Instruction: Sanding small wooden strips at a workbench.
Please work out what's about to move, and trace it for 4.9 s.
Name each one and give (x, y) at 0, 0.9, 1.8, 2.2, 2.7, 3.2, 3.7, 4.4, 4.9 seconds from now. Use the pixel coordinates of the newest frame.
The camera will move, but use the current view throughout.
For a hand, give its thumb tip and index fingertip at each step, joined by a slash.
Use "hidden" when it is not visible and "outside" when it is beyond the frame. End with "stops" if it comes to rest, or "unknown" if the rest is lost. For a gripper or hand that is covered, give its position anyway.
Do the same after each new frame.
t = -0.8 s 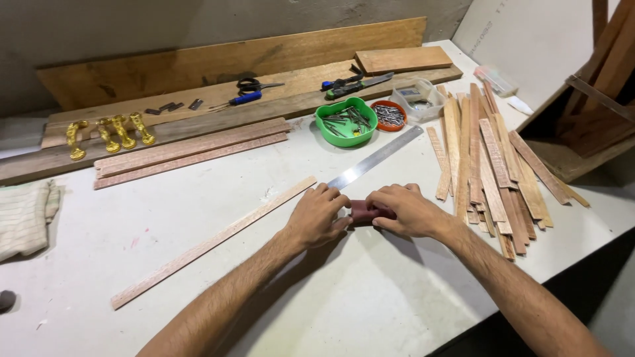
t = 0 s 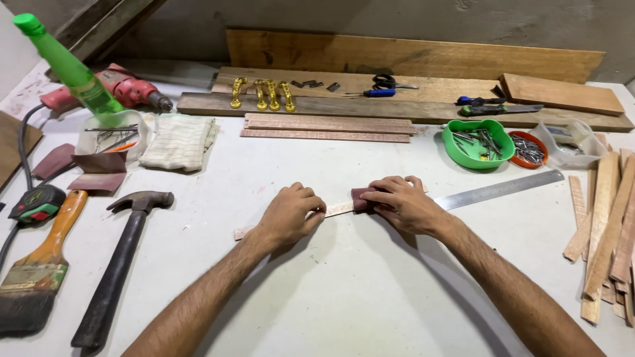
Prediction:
thin wooden strip: (332, 209) (273, 222) (264, 222) (291, 210) (297, 213) (312, 211) (308, 212) (296, 206) (284, 209)
folded maroon sandpaper: (364, 199) (267, 215) (213, 211) (268, 206) (336, 194) (388, 189) (391, 186) (346, 194) (328, 201)
left hand: (323, 216)/(319, 214) (179, 246)/(186, 235) (186, 232)/(184, 227) (250, 212)/(254, 208) (327, 200)/(327, 196) (336, 198)/(338, 198) (331, 204)/(331, 205) (301, 210)/(300, 202) (213, 222)/(211, 221)
right hand: (376, 212)/(364, 199) (282, 230)/(267, 216) (236, 229)/(211, 215) (279, 231)/(266, 220) (349, 212)/(337, 202) (402, 202)/(389, 192) (405, 202)/(392, 189) (360, 209)/(348, 198) (343, 215)/(329, 203)

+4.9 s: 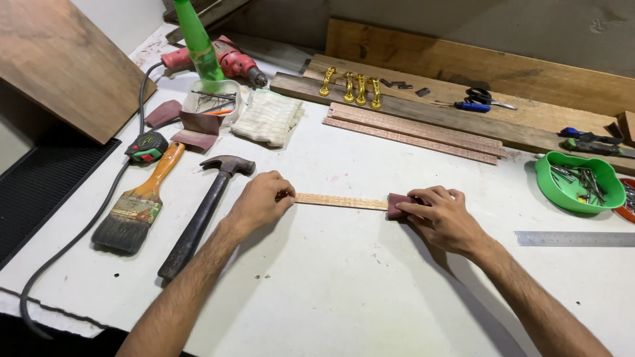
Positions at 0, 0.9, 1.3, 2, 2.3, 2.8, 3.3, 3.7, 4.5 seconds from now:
thin wooden strip: (357, 203) (352, 202) (350, 200) (370, 205) (383, 208) (391, 209) (373, 207) (369, 203) (355, 206)
folded maroon sandpaper: (399, 206) (283, 193) (268, 190) (408, 201) (447, 211) (492, 207) (430, 208) (421, 204) (322, 198)
left hand: (292, 200)/(290, 198) (244, 181)/(249, 168) (245, 180)/(250, 167) (391, 204)/(393, 197) (402, 208)/(405, 211) (402, 210)/(406, 209) (400, 208)/(405, 207) (360, 207)/(361, 201) (312, 204)/(309, 200)
right hand: (412, 224)/(399, 208) (295, 205)/(284, 196) (281, 200)/(270, 191) (419, 216)/(410, 205) (457, 226)/(447, 214) (503, 228)/(492, 211) (440, 227)/(430, 212) (431, 220)/(421, 209) (335, 211)/(323, 200)

